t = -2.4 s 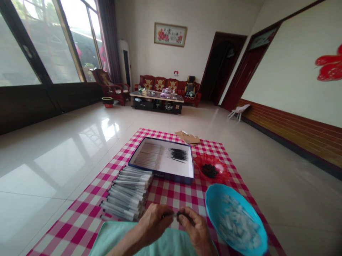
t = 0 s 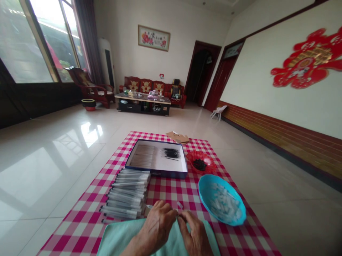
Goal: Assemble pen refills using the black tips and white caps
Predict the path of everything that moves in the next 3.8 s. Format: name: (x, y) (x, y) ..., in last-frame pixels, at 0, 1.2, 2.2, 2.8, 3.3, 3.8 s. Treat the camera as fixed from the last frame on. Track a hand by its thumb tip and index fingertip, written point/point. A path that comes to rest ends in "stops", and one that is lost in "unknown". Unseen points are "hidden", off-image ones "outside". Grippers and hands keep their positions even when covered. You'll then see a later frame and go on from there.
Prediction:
translucent pen barrel: (162, 210) (166, 207) (172, 212) (173, 214) (176, 217) (173, 211)
white pen cap: hidden hidden (184, 200) (179, 205) (180, 209) (178, 207)
left hand: (173, 216)/(175, 222) (169, 208)/(170, 209) (172, 215)/(173, 208) unknown
right hand: (180, 216)/(177, 221) (181, 203)/(178, 203) (188, 199)/(185, 196) (183, 202)/(179, 197) (185, 201)/(182, 201) (183, 200)/(181, 199)

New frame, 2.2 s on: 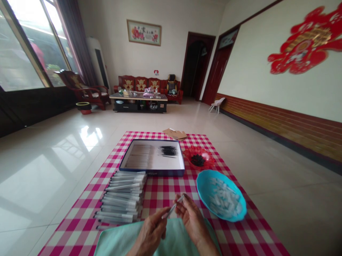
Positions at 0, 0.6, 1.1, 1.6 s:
white pen cap: (181, 199) (175, 205) (177, 209) (174, 207)
right hand: (184, 198)/(182, 194) (179, 202)/(176, 196) (181, 201)/(178, 201) (179, 200)/(178, 198)

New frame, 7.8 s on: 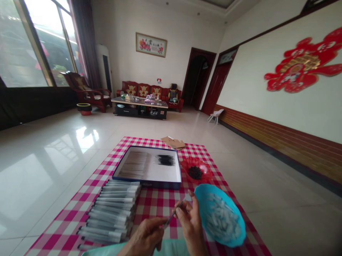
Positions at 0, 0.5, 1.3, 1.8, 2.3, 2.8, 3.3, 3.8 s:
thin black pen refill: (176, 211) (170, 216) hidden hidden hidden hidden hidden hidden
small black pen tip: hidden hidden hidden hidden (192, 183) (171, 210) (170, 215) (167, 219)
left hand: (167, 229)/(171, 224) (170, 221)/(173, 215) unknown
right hand: (180, 206)/(190, 190) (175, 220)/(173, 209) (194, 173)/(194, 171) (192, 170)/(192, 168) (192, 185)/(189, 180) (173, 213)/(171, 206) (172, 217)/(169, 212) (170, 219)/(166, 218)

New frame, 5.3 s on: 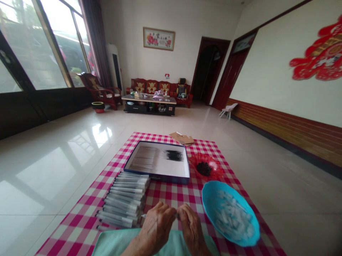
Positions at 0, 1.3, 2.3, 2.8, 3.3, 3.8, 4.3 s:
translucent pen barrel: (159, 215) (159, 214) (159, 211) (164, 197) (168, 206) (171, 212) (177, 216)
white pen cap: hidden hidden hidden hidden hidden (220, 194) (193, 199)
left hand: (172, 215)/(174, 221) (171, 214)/(173, 218) (172, 214)/(175, 218) (168, 198)/(169, 191) (173, 207)/(174, 202) (176, 212)/(179, 208) (179, 217)/(184, 214)

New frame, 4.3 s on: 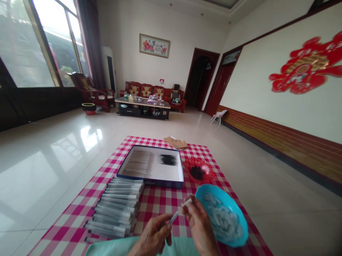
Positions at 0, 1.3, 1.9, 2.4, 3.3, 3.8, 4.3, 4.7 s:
white pen cap: (187, 203) (176, 213) (173, 212) hidden hidden hidden hidden hidden
left hand: (173, 222)/(178, 219) (174, 218)/(173, 233) (164, 226)/(171, 208) (164, 200)/(167, 201) (157, 198)/(162, 198) (152, 179)/(155, 179) (142, 171)/(141, 167) (144, 169)/(143, 165)
right hand: (189, 203)/(188, 197) (181, 208)/(177, 207) (178, 211)/(176, 207) (189, 205)/(188, 198) (180, 209)/(178, 203) (179, 209)/(176, 207) stops

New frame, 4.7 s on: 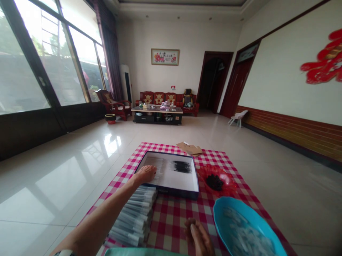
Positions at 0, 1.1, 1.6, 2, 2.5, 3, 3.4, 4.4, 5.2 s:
thin black pen refill: hidden hidden (178, 172) (182, 168) (205, 191) (192, 196) (186, 201) hidden hidden
right hand: (193, 224)/(189, 222) (181, 172)/(177, 170) (179, 172)/(178, 172) (186, 169)/(183, 167) (205, 189)/(218, 179) (194, 195)/(196, 189) (190, 199)/(186, 195) (209, 181)/(211, 177) (195, 210)/(193, 208)

